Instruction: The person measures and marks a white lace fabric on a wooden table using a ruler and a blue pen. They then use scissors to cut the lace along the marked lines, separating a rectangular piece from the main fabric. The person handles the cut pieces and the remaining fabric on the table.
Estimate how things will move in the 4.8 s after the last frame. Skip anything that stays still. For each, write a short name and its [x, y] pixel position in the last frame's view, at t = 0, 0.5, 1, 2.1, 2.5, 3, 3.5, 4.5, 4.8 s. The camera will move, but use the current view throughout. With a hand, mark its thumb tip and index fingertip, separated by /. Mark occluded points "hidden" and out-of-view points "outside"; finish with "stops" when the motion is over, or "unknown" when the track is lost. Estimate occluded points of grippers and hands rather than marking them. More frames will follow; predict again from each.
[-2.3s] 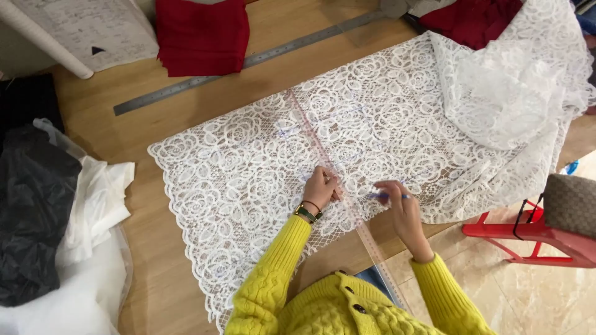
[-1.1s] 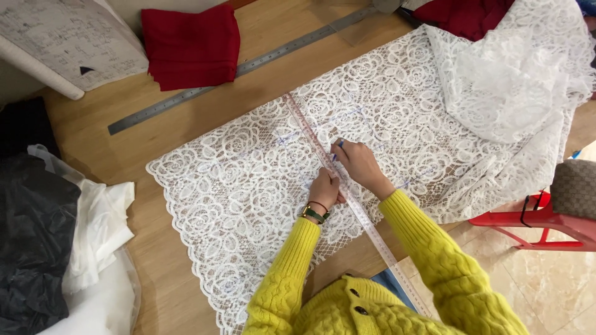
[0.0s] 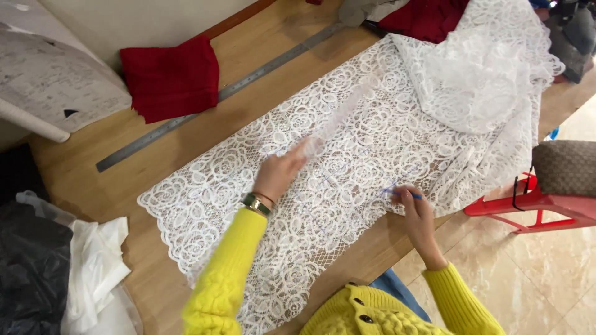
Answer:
clear plastic ruler with red markings: [300, 156] [293, 195] [293, 194] [298, 197] [298, 198] [298, 197] [307, 164] [306, 213] [301, 208]
blue pen: [402, 194] [377, 154] [376, 153] [347, 177] [360, 164] [366, 195] [373, 231] [399, 146] [390, 130]
left hand: [308, 158]/[307, 147] [316, 179]/[322, 163] [315, 179]/[322, 165] [319, 182]/[324, 167] [319, 182]/[324, 166] [318, 182]/[324, 167] [312, 161]/[311, 147] [290, 226]/[289, 223] [287, 220]/[278, 223]
right hand: [406, 191]/[392, 191] [378, 158]/[372, 149] [377, 158]/[370, 147] [344, 178]/[336, 174] [355, 167]/[350, 163] [343, 179]/[338, 175] [369, 231]/[356, 225] [392, 157]/[394, 148] [386, 134]/[378, 135]

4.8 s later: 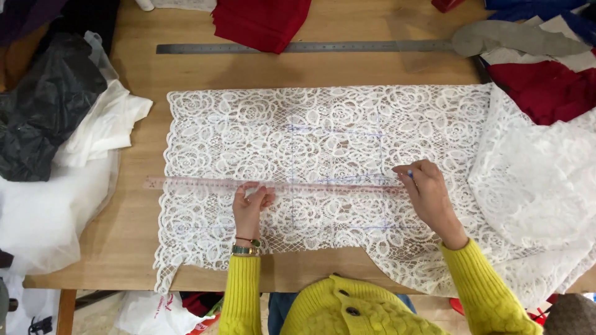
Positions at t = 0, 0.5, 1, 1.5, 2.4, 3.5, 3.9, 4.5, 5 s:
clear plastic ruler with red markings: [281, 187] [285, 183] [285, 180] [282, 182] [280, 185] [287, 182] [285, 179] [313, 233] [282, 257]
blue pen: [410, 174] [368, 179] [345, 179] [401, 172] [416, 177] [359, 177] [334, 170] [379, 231] [322, 261]
left hand: [263, 189]/[256, 186] [262, 183]/[256, 183] [263, 179]/[255, 179] [263, 182]/[258, 183] [264, 185]/[258, 187] [264, 181]/[258, 183] [264, 177]/[259, 180] [280, 233]/[276, 230] [243, 259]/[245, 262]
right hand: [403, 175]/[396, 172] [365, 185]/[355, 178] [345, 185]/[333, 180] [401, 173]/[391, 170] [416, 177]/[406, 174] [358, 179]/[363, 183] [331, 172]/[327, 177] [377, 232]/[368, 225] [316, 270]/[302, 247]

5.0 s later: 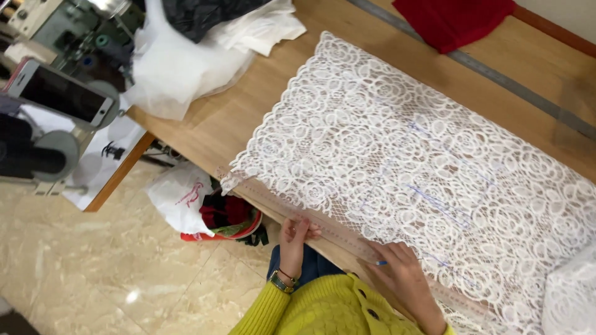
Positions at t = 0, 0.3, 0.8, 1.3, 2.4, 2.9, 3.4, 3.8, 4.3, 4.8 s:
clear plastic ruler with red markings: [343, 238] [318, 234] [296, 203] [299, 187] [288, 183] stops
blue pen: [380, 262] [354, 257] [332, 236] [323, 226] [310, 221] stops
left hand: [306, 219]/[305, 223] [287, 218]/[282, 207] [277, 192]/[279, 191] [263, 162]/[270, 162] [257, 139]/[247, 135] [257, 140]/[248, 136] [253, 141]/[248, 135] stops
right hand: [368, 266]/[367, 240] [340, 260]/[339, 234] [320, 234]/[323, 212] [312, 223]/[318, 204] [302, 216]/[310, 197] stops

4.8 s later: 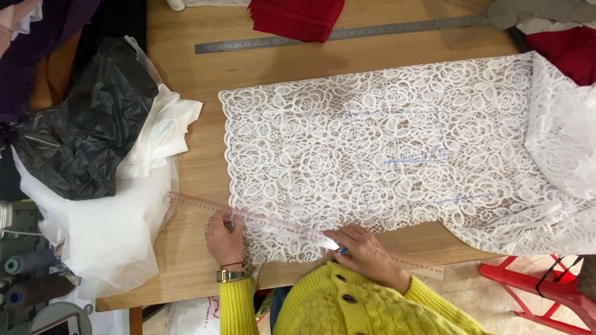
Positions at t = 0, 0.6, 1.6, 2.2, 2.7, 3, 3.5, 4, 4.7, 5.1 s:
clear plastic ruler with red markings: [298, 232] [298, 232] [384, 219] [370, 226] [371, 228] [370, 227] [371, 227] [372, 228] [377, 230] [384, 225]
blue pen: [341, 250] [341, 251] [407, 281] [386, 291] [383, 291] [381, 290] [381, 291] [383, 292] [398, 298] [425, 293]
left hand: [236, 218]/[228, 219] [237, 219]/[228, 219] [199, 220]/[191, 216] [195, 217]/[188, 216] [191, 210]/[187, 214] [191, 208]/[187, 215] [191, 207]/[187, 215] [190, 206]/[188, 213] [188, 203]/[185, 213] [195, 202]/[189, 205]
right hand: [333, 251]/[326, 234] [332, 252]/[324, 234] [395, 270]/[401, 245] [374, 283]/[383, 256] [371, 284]/[381, 255] [370, 282]/[380, 254] [370, 282]/[379, 256] [372, 282]/[382, 256] [387, 285]/[394, 264] [407, 279]/[412, 257]

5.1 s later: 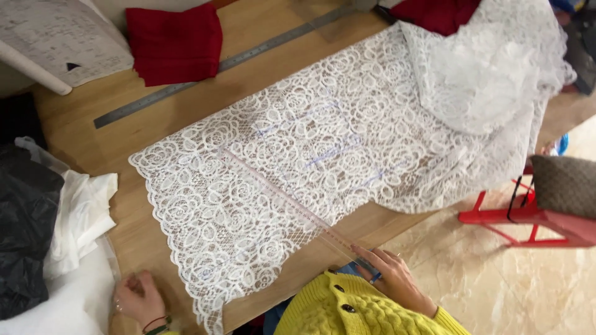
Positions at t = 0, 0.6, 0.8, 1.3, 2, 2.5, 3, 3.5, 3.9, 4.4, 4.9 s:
clear plastic ruler with red markings: [321, 226] [334, 179] [330, 181] [322, 204] [277, 170] [250, 150] [238, 138] [225, 133] [227, 134] [247, 130] [241, 82]
blue pen: [374, 276] [401, 199] [389, 186] [363, 194] [310, 172] [268, 152] [258, 135] [232, 113] [220, 110] [279, 106] [281, 49]
left hand: [142, 271]/[138, 277] [300, 233]/[277, 222] [294, 244]/[269, 238] [297, 255]/[271, 254] [266, 262]/[245, 256] [239, 233]/[219, 227] [206, 166]/[167, 172] [201, 163]/[158, 171] [202, 163]/[164, 173] [313, 221]/[289, 198] [310, 247]/[282, 234]
right hand: [357, 269]/[354, 246] [391, 201]/[379, 183] [382, 184]/[368, 171] [358, 190]/[342, 184] [323, 167]/[311, 158] [290, 147]/[288, 140] [282, 139]/[275, 132] [267, 120]/[261, 116] [258, 111]/[257, 117] [292, 132]/[296, 120] [274, 67]/[281, 63]

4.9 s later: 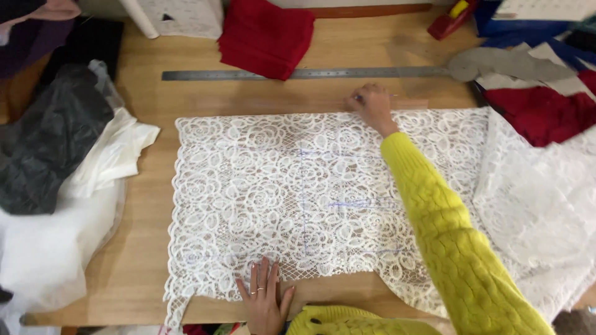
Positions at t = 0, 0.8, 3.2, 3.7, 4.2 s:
clear plastic ruler with red markings: [307, 103] [329, 98] stops
blue pen: [361, 98] [409, 98] stops
large tailor's scissors: hidden hidden [590, 92] [558, 117] [500, 177]
white lace fabric: [386, 195] [386, 195] [402, 203] stops
left hand: [295, 288]/[275, 263] [288, 285]/[272, 267] [320, 278]/[311, 257] [431, 276]/[433, 245] [433, 275]/[433, 245]
right hand: [345, 98]/[353, 97] [408, 101]/[414, 85] [588, 79]/[582, 84] [510, 132]/[498, 116] [488, 182]/[487, 175]

